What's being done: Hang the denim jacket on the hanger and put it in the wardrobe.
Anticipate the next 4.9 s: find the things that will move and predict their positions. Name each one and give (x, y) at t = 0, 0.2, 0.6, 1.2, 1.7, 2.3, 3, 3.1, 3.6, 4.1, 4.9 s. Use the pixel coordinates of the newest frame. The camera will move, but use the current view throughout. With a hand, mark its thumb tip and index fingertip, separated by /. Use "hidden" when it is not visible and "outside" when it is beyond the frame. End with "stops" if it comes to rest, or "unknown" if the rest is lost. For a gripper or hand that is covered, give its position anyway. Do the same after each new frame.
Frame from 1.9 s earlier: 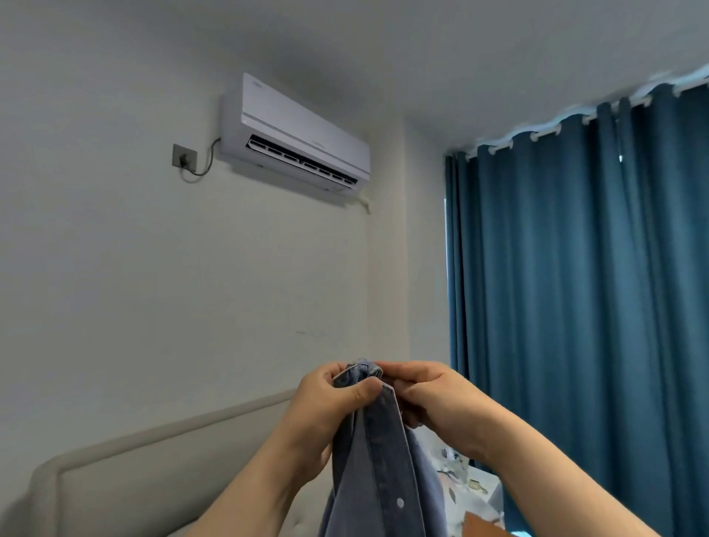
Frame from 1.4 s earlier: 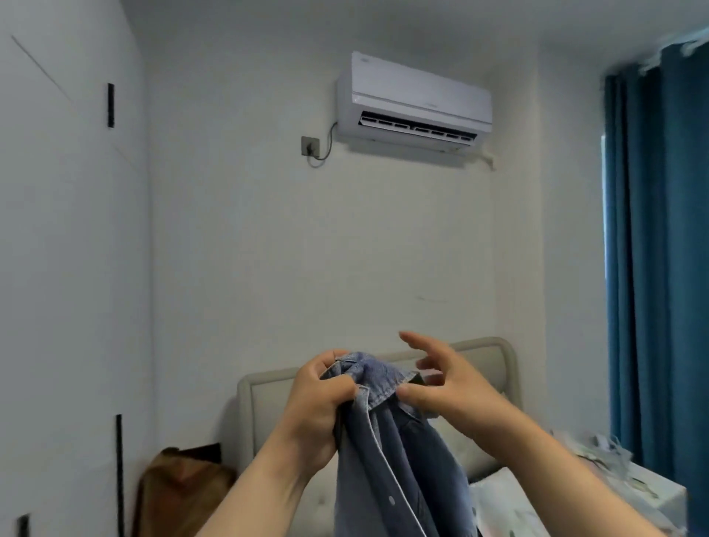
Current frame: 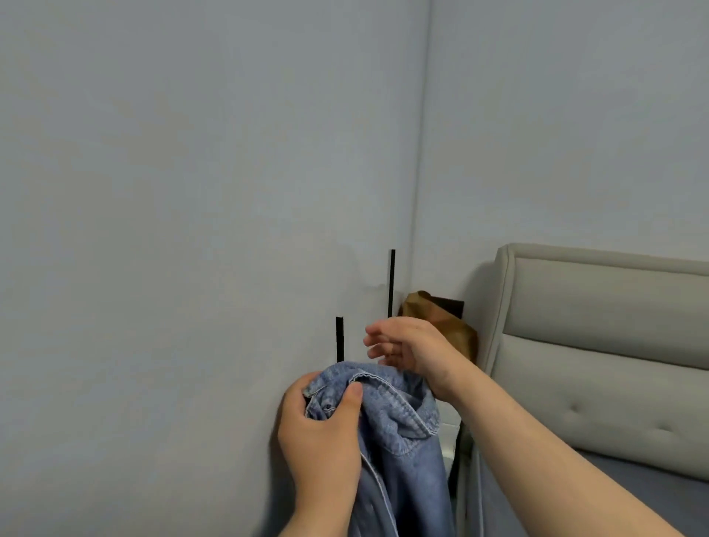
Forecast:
blue denim jacket: (393, 454) (390, 430) (390, 445) (431, 437) (435, 401) (454, 388) (452, 394) (443, 393) (405, 383) (384, 359) (368, 354)
pink plastic hanger: hidden hidden hidden (331, 297) (331, 297) (331, 297) (331, 297) (331, 297) (331, 297) (331, 297) (313, 294)
white wardrobe door with black handle: (366, 244) (366, 244) (367, 262) (419, 262) (445, 264) (447, 264) (449, 268) (439, 273) stops
left hand: (358, 383)/(335, 375) (359, 370)/(342, 362) (353, 368)/(337, 359) (401, 372)/(392, 356) (412, 340)/(403, 330) (431, 311)/(424, 303) (430, 318)/(422, 308) (423, 320)/(412, 311) (382, 323)/(371, 316) (354, 323)/(341, 318) (348, 324)/(337, 320)
right hand: (379, 328)/(368, 333) (354, 333)/(346, 323) (346, 333)/(342, 336) (423, 337)/(442, 334) (488, 325)/(494, 301) (529, 316)/(527, 289) (525, 308)/(541, 283) (524, 308)/(530, 286) (396, 298)/(390, 282) (353, 308)/(351, 298) (333, 314)/(336, 323)

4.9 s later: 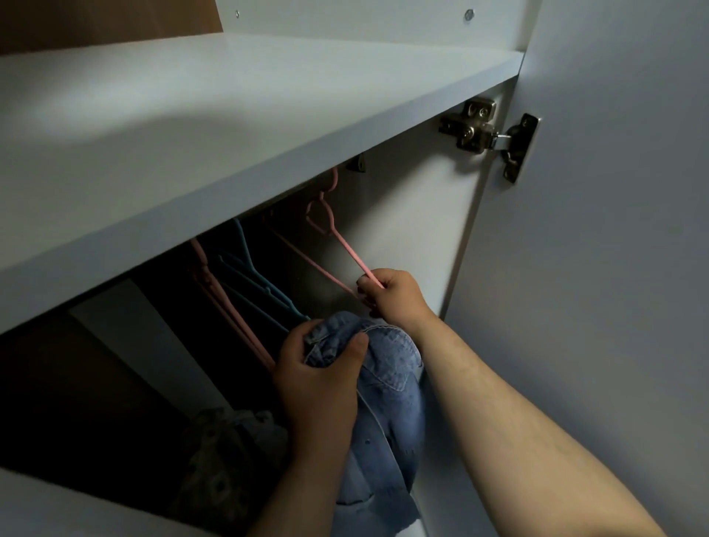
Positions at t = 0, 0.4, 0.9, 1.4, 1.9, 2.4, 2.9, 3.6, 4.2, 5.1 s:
blue denim jacket: (377, 421) (397, 447) outside hidden hidden hidden hidden hidden hidden hidden
pink plastic hanger: (327, 241) (370, 242) (516, 398) hidden hidden hidden hidden hidden hidden hidden
left hand: (357, 334)/(332, 324) (373, 346)/(349, 334) (417, 479)/(395, 473) unknown
right hand: (362, 282)/(364, 299) (407, 295)/(415, 317) outside unknown

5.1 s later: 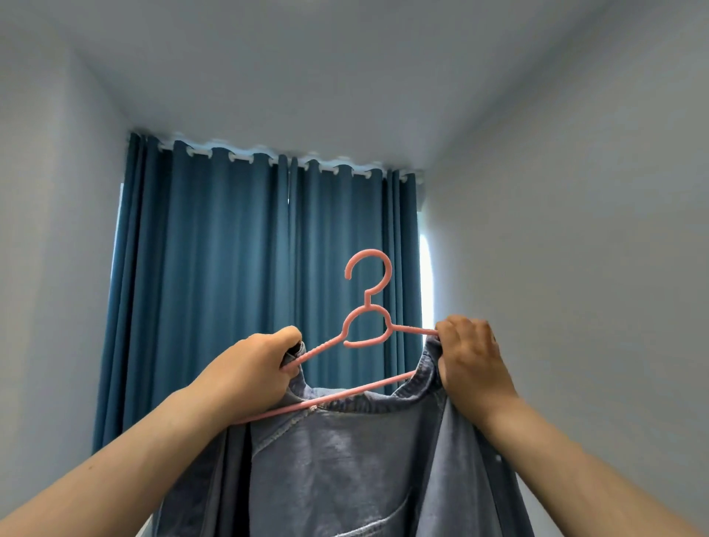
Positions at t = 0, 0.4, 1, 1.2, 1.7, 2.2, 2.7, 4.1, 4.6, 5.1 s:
blue denim jacket: (354, 471) (354, 447) (366, 435) (367, 436) (342, 468) (337, 489) (349, 464) (355, 450) (339, 460) (330, 474)
pink plastic hanger: (366, 349) (348, 340) (321, 375) (322, 381) (344, 398) (356, 402) (358, 412) (351, 387) (337, 393) (330, 403)
left hand: (294, 360)/(287, 359) (293, 375)/(286, 369) (266, 381)/(255, 375) (266, 374)/(251, 370) (265, 391)/(253, 384) (284, 409)/(279, 383) (263, 365)/(272, 347) (334, 382)/(311, 371) (311, 371)/(301, 382) (306, 376)/(299, 380)
right hand: (448, 340)/(446, 338) (460, 327)/(451, 307) (462, 327)/(461, 335) (451, 315)/(447, 322) (398, 381)/(393, 378) (396, 392)/(377, 379) (391, 382)/(388, 366) (391, 365)/(408, 379) (422, 390)/(416, 388) (394, 386)/(403, 398)

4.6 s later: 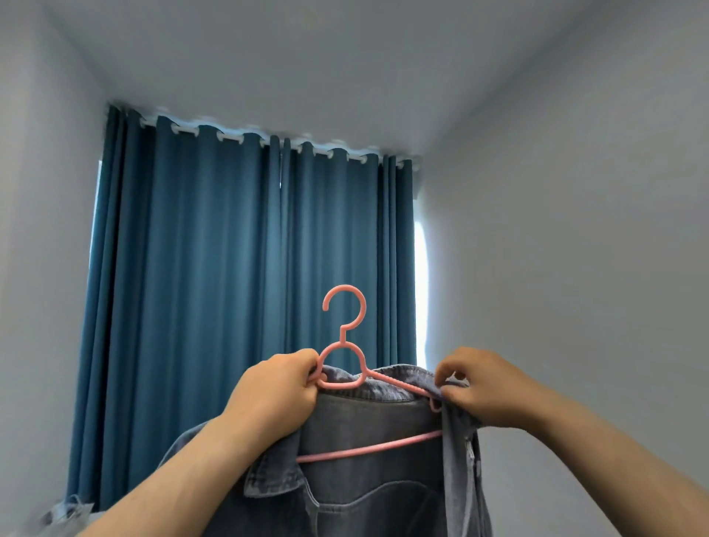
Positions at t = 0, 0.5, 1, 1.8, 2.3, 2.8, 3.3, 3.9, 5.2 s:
blue denim jacket: (349, 471) (340, 487) (347, 498) (349, 502) (344, 518) (352, 508) (353, 515) (356, 527) outside
pink plastic hanger: (346, 393) (338, 405) (333, 411) (349, 414) (338, 408) (360, 400) (375, 398) (374, 407) (483, 492)
left hand: (316, 367)/(305, 380) (310, 374)/(302, 378) (317, 388)/(301, 403) (337, 403)/(302, 404) (318, 377)/(304, 393) (279, 393)/(261, 417) (295, 396)/(275, 416) (288, 374)/(257, 398) (422, 526)/(408, 514)
right hand: (441, 389)/(435, 387) (409, 385)/(420, 398) (413, 410)/(411, 427) (416, 342)/(414, 358) (389, 400)/(379, 404) (400, 406)/(400, 412) (402, 400)/(390, 396) (403, 400)/(402, 402) (529, 499)/(576, 516)

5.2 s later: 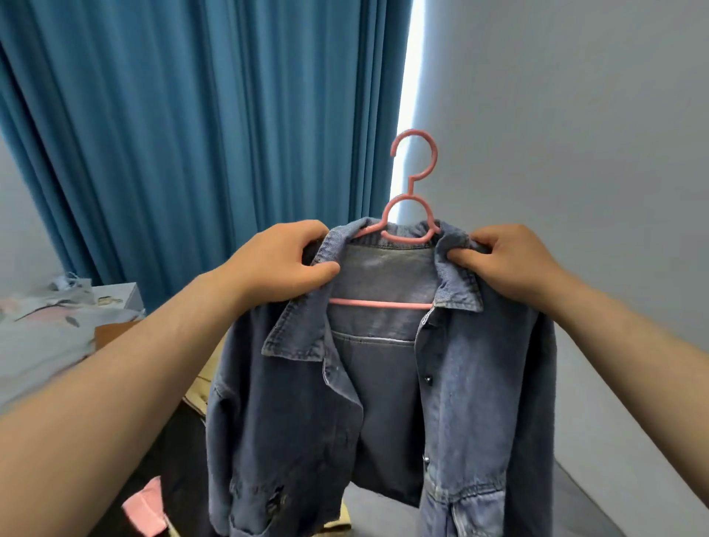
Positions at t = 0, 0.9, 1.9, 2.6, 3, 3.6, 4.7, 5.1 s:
blue denim jacket: (382, 382) (565, 372) (479, 412) (414, 447) (389, 408) (385, 404) (406, 429) (410, 445)
pink plastic hanger: (404, 241) (559, 264) (473, 368) (402, 393) (374, 357) (368, 357) (376, 361) (376, 361)
left hand: (335, 262)/(326, 256) (493, 288)/(488, 286) (439, 387)/(431, 391) (379, 406)/(375, 409) (353, 368)/(349, 371) (349, 369)/(344, 368) (405, 440)/(385, 426) (444, 504)/(413, 484)
right hand: (449, 250)/(488, 263) (578, 272)/(609, 280) (484, 374)/(501, 376) (415, 398)/(418, 399) (388, 355)/(390, 357) (385, 361)/(385, 358) (447, 420)/(443, 422) (477, 460)/(475, 451)

